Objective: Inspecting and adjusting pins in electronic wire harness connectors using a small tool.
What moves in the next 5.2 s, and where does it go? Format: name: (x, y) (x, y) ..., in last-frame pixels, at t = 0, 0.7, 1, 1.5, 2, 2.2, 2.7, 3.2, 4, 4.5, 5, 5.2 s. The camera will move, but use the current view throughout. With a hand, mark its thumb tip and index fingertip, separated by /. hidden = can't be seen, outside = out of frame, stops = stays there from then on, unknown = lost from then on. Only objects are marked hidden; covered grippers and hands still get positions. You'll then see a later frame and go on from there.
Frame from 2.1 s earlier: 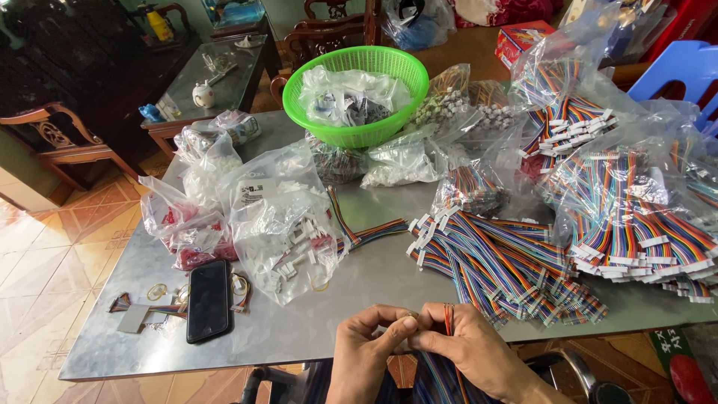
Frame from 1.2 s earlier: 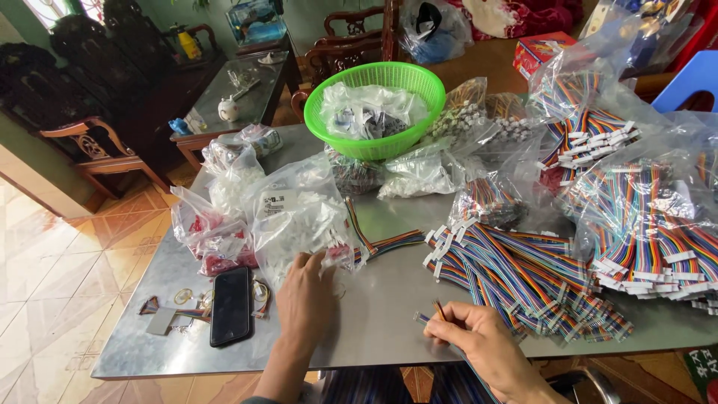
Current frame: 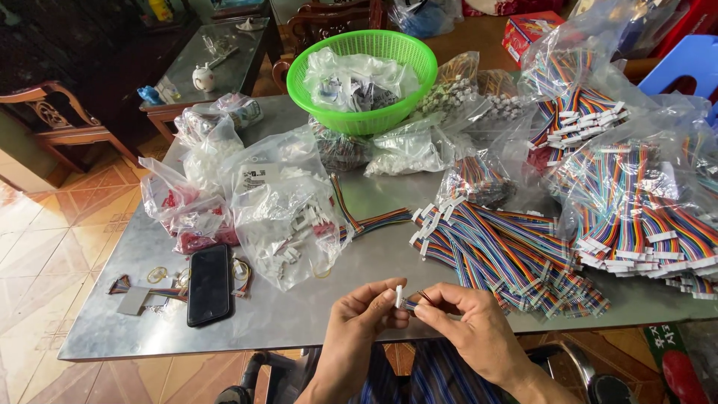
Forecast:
rainbow ribbon cable: (420, 303) (422, 305) (426, 305) (431, 304) (425, 303) (430, 302) (434, 304) (427, 305) stops
white connector housing: (399, 296) (403, 300) (408, 303) (413, 303) (408, 302) stops
left hand: (393, 292)/(406, 283) (398, 296)/(410, 287) (402, 300)/(412, 289) stops
right hand: (418, 307)/(416, 319) (418, 310)/(423, 323) (421, 311)/(432, 329) (425, 310)/(432, 326) (420, 307)/(425, 324) (424, 306)/(431, 324) (424, 310)/(430, 321) (423, 311)/(432, 329) (420, 313)/(426, 325) stops

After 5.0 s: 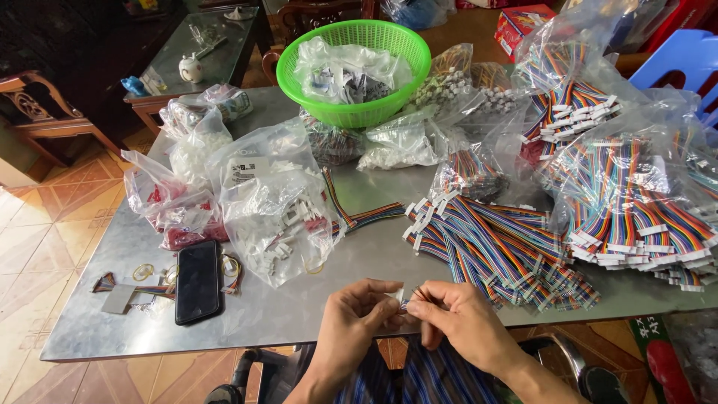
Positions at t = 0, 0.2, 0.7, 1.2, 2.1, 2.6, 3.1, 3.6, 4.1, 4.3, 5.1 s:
rainbow ribbon cable: (415, 301) (420, 300) (415, 301) (416, 300) (417, 299) (414, 294) (416, 295) (416, 292) (432, 315) (412, 298) (434, 329)
white connector housing: (399, 296) (400, 295) (399, 296) (400, 296) (397, 295) (401, 289) (403, 291) (405, 286) (422, 240) (396, 224) (425, 265)
left hand: (398, 299)/(403, 288) (396, 300)/(403, 290) (396, 298)/(402, 288) (396, 300)/(401, 288) (391, 294)/(398, 288) (399, 290)/(402, 306) (397, 289)/(396, 308) (400, 289)/(399, 307) (443, 348)/(438, 356) (424, 332)/(412, 341) unknown
right hand: (408, 303)/(419, 325) (407, 306)/(415, 321) (408, 309)/(413, 320) (407, 308)/(414, 322) (406, 304)/(410, 312) (407, 301)/(413, 316) (404, 299)/(409, 314) (404, 301)/(403, 313) (430, 284)/(418, 295) (416, 324)/(414, 330) (435, 286)/(434, 292)

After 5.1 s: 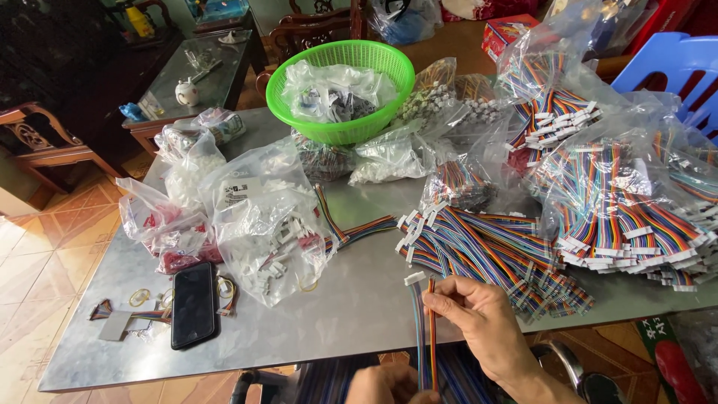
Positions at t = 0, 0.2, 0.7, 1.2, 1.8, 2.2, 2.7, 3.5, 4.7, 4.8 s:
rainbow ribbon cable: (426, 342) (426, 353) (428, 366) (441, 366) (439, 364) (438, 368) (438, 367) (442, 365) (441, 354) (440, 351)
white connector housing: (415, 278) (394, 304) (397, 322) (391, 329) (396, 320) (398, 322) (398, 322) (407, 323) (394, 310) (395, 308)
right hand: (425, 299)/(425, 305) (409, 319)/(414, 329) (403, 327)/(411, 340) (413, 317)/(413, 326) (410, 322)/(410, 334) (410, 323)/(412, 336) (410, 323)/(410, 334) (420, 322)/(423, 337) (407, 313)/(411, 327) (407, 314)/(410, 328)

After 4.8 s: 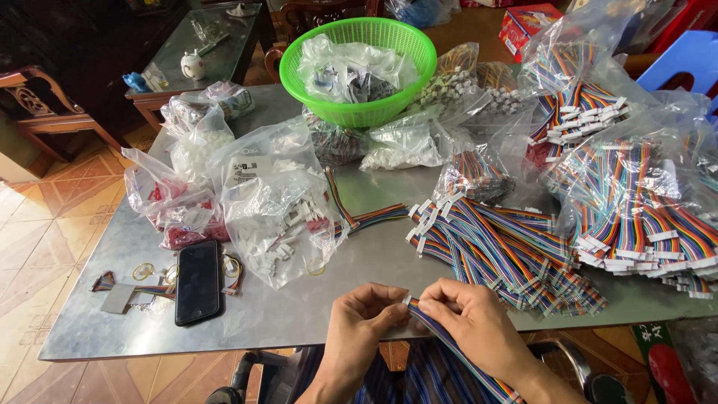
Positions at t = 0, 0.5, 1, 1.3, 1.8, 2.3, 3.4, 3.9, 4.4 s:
rainbow ribbon cable: (452, 345) (443, 338) (442, 346) (432, 350) (421, 354) (434, 349) (450, 327) (473, 292) hidden
white connector housing: (407, 299) (406, 299) (403, 295) (398, 298) (399, 300) (399, 296) (421, 269) (436, 235) hidden
rainbow ribbon cable: (339, 198) (339, 198) (339, 198) (339, 198) (339, 198) (339, 198) (337, 190) (353, 177) (433, 279)
left hand: (407, 306)/(404, 298) (407, 306)/(405, 298) (402, 300)/(403, 293) (407, 302)/(405, 293) (407, 303)/(406, 295) (405, 301)/(404, 295) (349, 234)/(357, 224) (342, 211)/(343, 208) (430, 328)/(403, 309)
right hand: (420, 305)/(422, 320) (419, 306)/(422, 319) (415, 306)/(421, 321) (411, 309)/(422, 329) (412, 314)/(424, 332) (411, 319)/(407, 313) (440, 310)/(462, 331) (460, 278)/(473, 298) (414, 295)/(414, 299)

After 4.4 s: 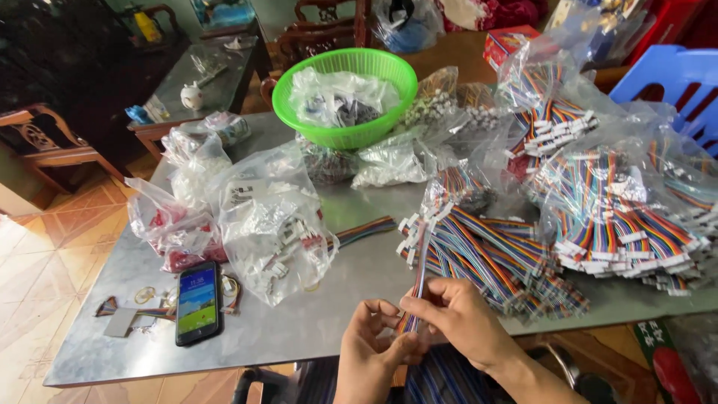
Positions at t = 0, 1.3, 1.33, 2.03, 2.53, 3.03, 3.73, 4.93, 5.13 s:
rainbow ribbon cable: (418, 286) (416, 305) (415, 305) (424, 331) (413, 355) (429, 325) (418, 302) (410, 306) (407, 308)
left hand: (419, 334)/(393, 318) (408, 331)/(405, 344) (409, 333)/(406, 346) (419, 373)/(412, 376) (395, 324)/(389, 321) (393, 312)/(387, 327) (301, 284)/(304, 261) (380, 301)/(388, 294) (382, 301)/(388, 294)
right hand: (402, 302)/(403, 307) (400, 322)/(398, 326) (399, 320)/(400, 329) (413, 301)/(413, 308) (390, 329)/(394, 343) (397, 330)/(410, 345) (402, 310)/(404, 327) (404, 315)/(414, 330) (404, 315)/(411, 330)

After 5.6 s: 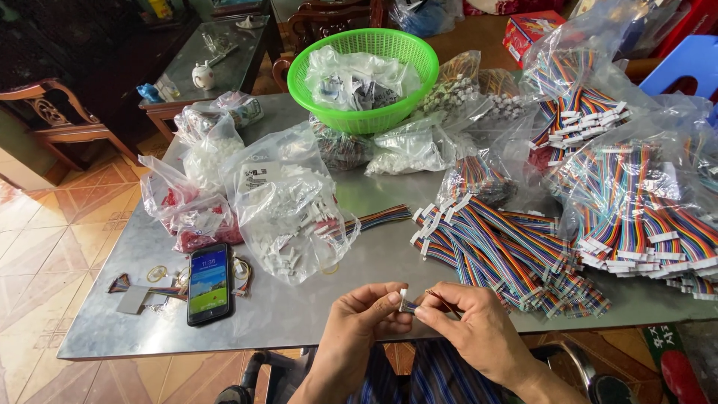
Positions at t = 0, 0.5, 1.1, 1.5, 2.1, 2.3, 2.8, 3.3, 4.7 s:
rainbow ribbon cable: (424, 302) (428, 304) (420, 306) (424, 300) (421, 302) (422, 300) (424, 300) (428, 308) (428, 336)
white connector housing: (403, 300) (404, 302) (403, 303) (403, 299) (404, 301) (405, 297) (409, 296) (416, 300) (412, 282)
left hand: (400, 296)/(406, 289) (399, 305)/(406, 292) (399, 308)/(404, 294) (401, 307)/(405, 293) (400, 307)/(407, 294) (400, 301)/(408, 292) (407, 297)/(409, 311) (408, 300)/(406, 314) (438, 384)/(427, 370)
right hand: (418, 309)/(431, 326) (420, 310)/(433, 328) (416, 307)/(424, 324) (415, 309)/(422, 324) (413, 310)/(413, 320) (414, 306)/(419, 320) (416, 305)/(426, 322) (414, 310)/(426, 329) (429, 291)/(432, 302)

